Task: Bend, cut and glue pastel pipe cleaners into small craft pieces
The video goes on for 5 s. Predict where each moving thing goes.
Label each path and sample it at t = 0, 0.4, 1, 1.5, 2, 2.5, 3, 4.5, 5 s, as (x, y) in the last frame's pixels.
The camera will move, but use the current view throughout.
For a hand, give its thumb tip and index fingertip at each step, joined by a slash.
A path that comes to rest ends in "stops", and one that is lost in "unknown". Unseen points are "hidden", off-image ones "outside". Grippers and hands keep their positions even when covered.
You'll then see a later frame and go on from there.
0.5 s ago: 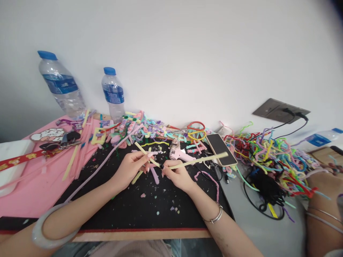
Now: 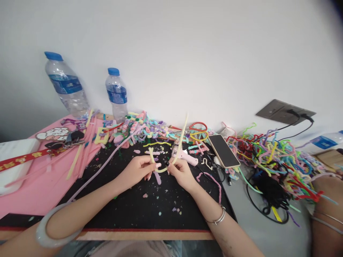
pale yellow pipe cleaner: (175, 160) (170, 158) (169, 159) (167, 164) (163, 173) (181, 158) (181, 159) (180, 167) (180, 168)
left hand: (160, 165)/(153, 173) (164, 183)/(156, 189) (162, 196)/(154, 205) (159, 205)/(150, 215) (154, 217)/(140, 222) (160, 170)/(159, 173) (158, 172)/(160, 173) (162, 166)/(162, 166) (162, 165)/(161, 165)
right hand: (167, 163)/(170, 173) (163, 168)/(169, 177) (163, 172)/(169, 182) (161, 175)/(169, 186) (157, 187)/(167, 192) (172, 159)/(176, 171) (172, 159)/(175, 171) (171, 161)/(176, 174) (168, 163)/(173, 175)

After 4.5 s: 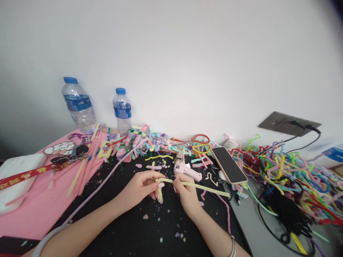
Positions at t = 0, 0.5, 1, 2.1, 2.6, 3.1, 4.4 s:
pale yellow pipe cleaner: (182, 183) (183, 185) (181, 185) (178, 175) (176, 178) (177, 180) (170, 198)
left hand: (164, 183)/(164, 183) (163, 181)/(163, 181) (163, 177)/(160, 177) (159, 171)/(158, 169) (165, 178)/(161, 181) (167, 182)/(161, 186) (158, 226)/(152, 232)
right hand: (173, 177)/(178, 191) (170, 179)/(176, 192) (172, 177)/(174, 188) (170, 175)/(172, 184) (163, 182)/(163, 189) (163, 185)/(163, 195) (154, 204)/(159, 217)

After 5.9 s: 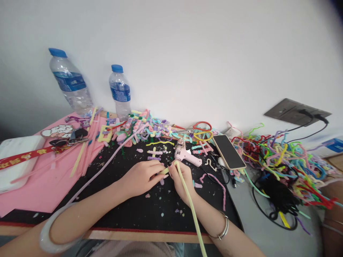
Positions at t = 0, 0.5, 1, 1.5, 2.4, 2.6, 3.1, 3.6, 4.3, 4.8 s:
pale yellow pipe cleaner: (180, 175) (185, 175) (184, 183) (184, 177) (179, 168) (180, 170) (180, 168) (180, 167) (182, 163) (182, 164)
left hand: (164, 173)/(165, 176) (165, 175)/(159, 187) (168, 182)/(160, 190) (165, 168)/(159, 178) (161, 157)/(160, 159) (162, 160)/(161, 158) (162, 160)/(161, 160) (161, 166)/(164, 164) (161, 167)/(164, 162) (160, 164)/(163, 165)
right hand: (170, 164)/(173, 175) (174, 162)/(179, 174) (166, 170)/(173, 181) (172, 165)/(177, 178) (174, 160)/(168, 165) (169, 163)/(164, 160) (169, 163)/(167, 168) (169, 162)/(170, 169) (173, 159)/(177, 167) (171, 160)/(175, 168)

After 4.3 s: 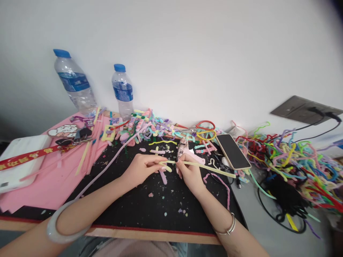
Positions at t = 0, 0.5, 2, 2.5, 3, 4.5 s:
pale yellow pipe cleaner: (185, 163) (185, 164) (187, 163) (184, 155) (182, 158) (182, 167)
left hand: (164, 167)/(167, 161) (163, 164)/(166, 165) (167, 162)/(165, 161) (168, 166)/(164, 169) (168, 167)/(166, 168) (169, 175)/(164, 181)
right hand: (176, 159)/(180, 167) (174, 160)/(179, 168) (169, 167)/(170, 165) (170, 167)/(169, 168) (170, 165)/(174, 175) (176, 164)/(180, 173)

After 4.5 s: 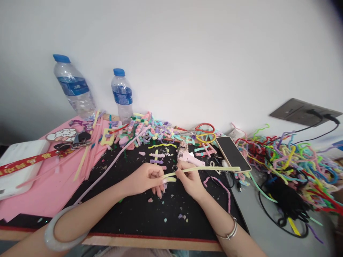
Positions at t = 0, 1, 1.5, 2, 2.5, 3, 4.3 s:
pale yellow pipe cleaner: (182, 171) (176, 172) (170, 175) (170, 176) (165, 189) (173, 172) (172, 171)
left hand: (169, 179)/(164, 186) (163, 163)/(162, 163) (166, 164)/(164, 172) (168, 175)/(162, 183) (166, 212)/(156, 214) (169, 180)/(167, 185) (162, 172)/(163, 172)
right hand: (175, 168)/(180, 177) (176, 167)/(180, 179) (170, 173)/(174, 183) (171, 170)/(175, 181) (160, 194)/(168, 197) (175, 164)/(179, 177) (175, 164)/(178, 178)

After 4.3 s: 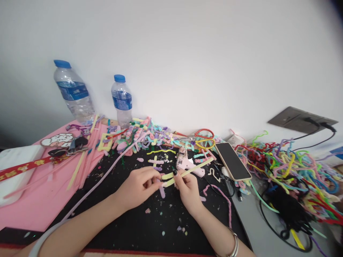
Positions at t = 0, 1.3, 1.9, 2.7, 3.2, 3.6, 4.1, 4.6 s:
pale yellow pipe cleaner: (170, 180) (163, 199) (162, 199) (166, 189) (163, 178) (165, 180) (158, 169) (154, 171)
left hand: (161, 180)/(162, 181) (168, 197)/(162, 203) (168, 195)/(158, 202) (164, 186)/(165, 182) (160, 173)/(160, 174) (162, 179)/(164, 176) (161, 171)/(163, 169) (164, 175)/(157, 182)
right hand: (174, 173)/(177, 187) (167, 182)/(174, 196) (166, 183)/(174, 195) (171, 179)/(178, 190) (175, 175)/(179, 190) (177, 174)/(180, 188) (174, 176)/(174, 192) (166, 184)/(172, 198)

